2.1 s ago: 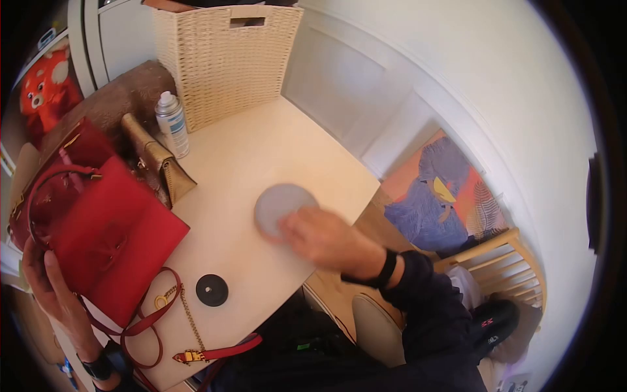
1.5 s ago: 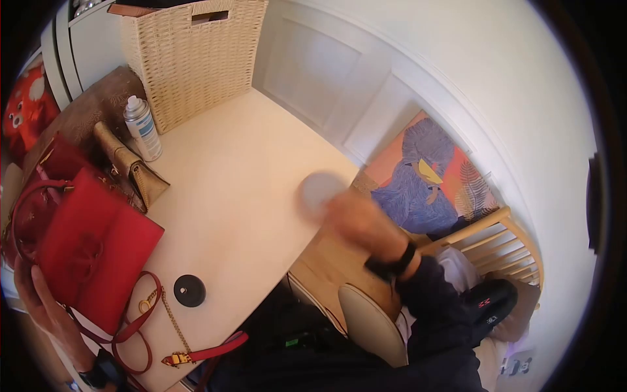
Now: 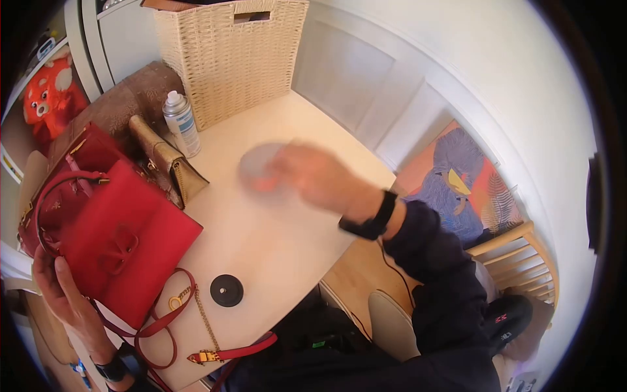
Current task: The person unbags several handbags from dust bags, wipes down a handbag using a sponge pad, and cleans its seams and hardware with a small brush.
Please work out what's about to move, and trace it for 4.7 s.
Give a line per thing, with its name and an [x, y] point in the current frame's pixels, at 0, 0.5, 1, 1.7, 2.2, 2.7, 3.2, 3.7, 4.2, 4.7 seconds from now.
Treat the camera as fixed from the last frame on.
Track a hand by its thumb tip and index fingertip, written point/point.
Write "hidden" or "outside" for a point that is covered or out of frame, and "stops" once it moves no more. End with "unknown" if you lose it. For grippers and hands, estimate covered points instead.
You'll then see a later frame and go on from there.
round gray and orange sponge pad: [266, 169] [257, 124] [258, 118] [235, 136] [295, 110] [265, 176] [279, 132] [282, 138] stops
small black brush with white bristles: [226, 290] [226, 290] [226, 290] [226, 290] [226, 290] [226, 290] [226, 290] [225, 287] [258, 209] [119, 246]
red top-handle handbag with V logo: [125, 243] [124, 242] [126, 242] [123, 242] [122, 242] [121, 243] [120, 243] [113, 250] [110, 253] [109, 256]
left hand: [54, 261]/[47, 242] [56, 260]/[46, 243] [56, 263]/[46, 246] [56, 262]/[47, 245] [57, 260]/[47, 242] [59, 261]/[47, 242] [59, 259]/[46, 239] [60, 255]/[46, 238] [62, 253]/[47, 238] [60, 247]/[67, 235]
right hand: [286, 180]/[275, 174] [279, 126]/[260, 120] [276, 120]/[263, 117] [261, 135]/[239, 133] [310, 116]/[288, 106] [279, 199]/[277, 190] [274, 167]/[276, 147] [238, 309]/[206, 273] [253, 235]/[249, 188] [123, 276]/[110, 213]

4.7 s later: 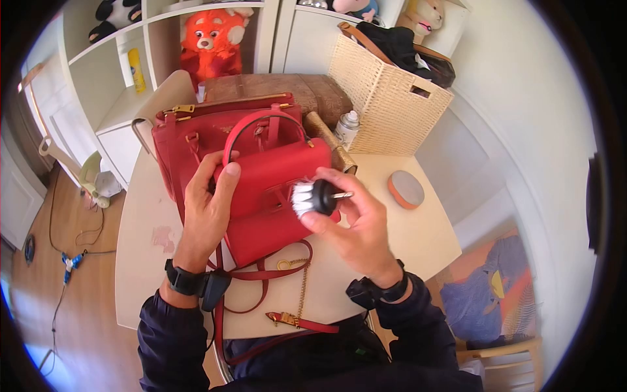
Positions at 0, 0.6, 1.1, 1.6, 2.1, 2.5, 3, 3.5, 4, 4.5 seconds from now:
small black brush with white bristles: [317, 197] [264, 216] [303, 203] [252, 239] [334, 186] [311, 179] [325, 172] [349, 160] [337, 194] [337, 196]
left hand: [236, 163]/[234, 159] [236, 163]/[234, 159] [240, 166]/[236, 161] [238, 166]/[236, 162] [239, 166]/[234, 159] [240, 166]/[235, 160] [237, 164]/[235, 161] [237, 166]/[235, 159] [214, 159]/[221, 151] [217, 165]/[225, 155]
right hand: [306, 219]/[319, 172] [275, 231]/[255, 208] [303, 217]/[299, 188] [263, 252]/[243, 227] [323, 203]/[334, 171] [306, 196]/[314, 161] [317, 187]/[328, 156] [336, 171]/[352, 145] [330, 208]/[334, 178] [328, 212]/[336, 181]

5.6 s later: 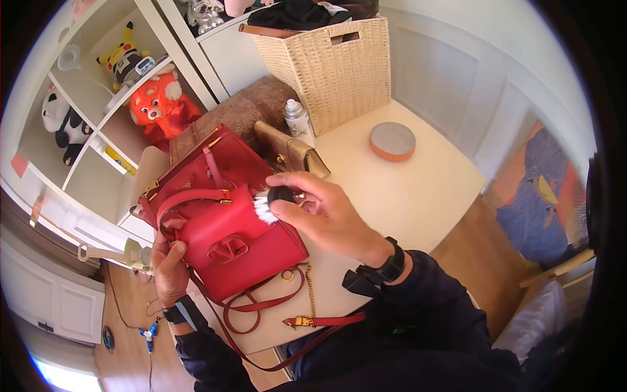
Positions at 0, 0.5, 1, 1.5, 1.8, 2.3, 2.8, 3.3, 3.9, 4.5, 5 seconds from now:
small black brush with white bristles: [274, 201] [281, 206] [273, 209] [270, 223] [291, 239] [300, 238] [289, 230] [299, 246] [255, 217] [235, 251] [250, 221]
red top-handle handbag with V logo: [240, 242] [242, 242] [239, 254] [235, 254] [239, 254] [237, 254] [219, 253] [228, 258] [233, 258] [231, 255] [227, 257]
left hand: [183, 245]/[179, 221] [178, 242]/[181, 230] [178, 253]/[179, 238] [174, 254]/[175, 237] [175, 253]/[177, 236] [173, 252]/[175, 237] [156, 249]/[160, 240] [163, 248]/[163, 237] [173, 248]/[178, 237] [179, 242]/[186, 233] [171, 243]/[186, 226]
right hand: [275, 211]/[271, 182] [280, 198]/[273, 194] [273, 201]/[265, 194] [272, 233]/[268, 206] [288, 247]/[281, 225] [299, 250]/[294, 226] [286, 245]/[284, 213] [298, 255]/[291, 236] [252, 233]/[249, 206] [217, 251]/[229, 240] [242, 231]/[243, 208]

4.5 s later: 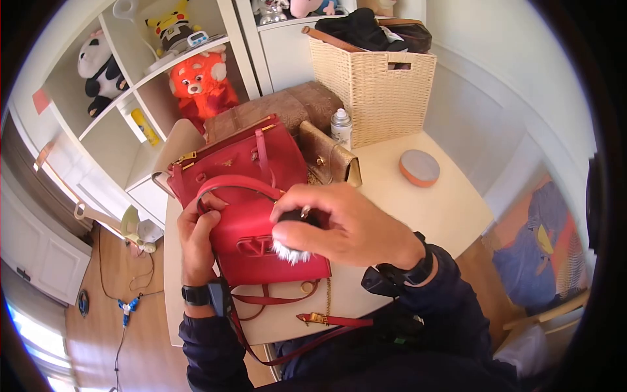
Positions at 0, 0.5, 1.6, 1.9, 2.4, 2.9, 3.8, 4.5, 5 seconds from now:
small black brush with white bristles: [296, 231] [307, 208] [296, 197] [302, 193] [379, 199] [379, 210] [335, 199] [322, 198] [303, 212]
red top-handle handbag with V logo: [265, 240] [265, 241] [273, 250] [278, 248] [305, 239] [313, 228] [291, 221] [298, 226] [296, 225]
left hand: [214, 217]/[222, 210] [209, 215]/[226, 202] [237, 255]/[244, 238] [239, 257]/[245, 244] [267, 197]/[268, 183] [291, 192]/[292, 186] [273, 162]/[264, 173] [288, 170]/[273, 180] [281, 174]/[270, 177]
right hand: [282, 227]/[287, 221] [298, 216]/[300, 194] [276, 210]/[296, 188] [287, 201]/[302, 183] [375, 198]/[379, 185] [375, 218]/[383, 194] [326, 217]/[342, 182] [304, 210]/[318, 188] [293, 231]/[305, 199]

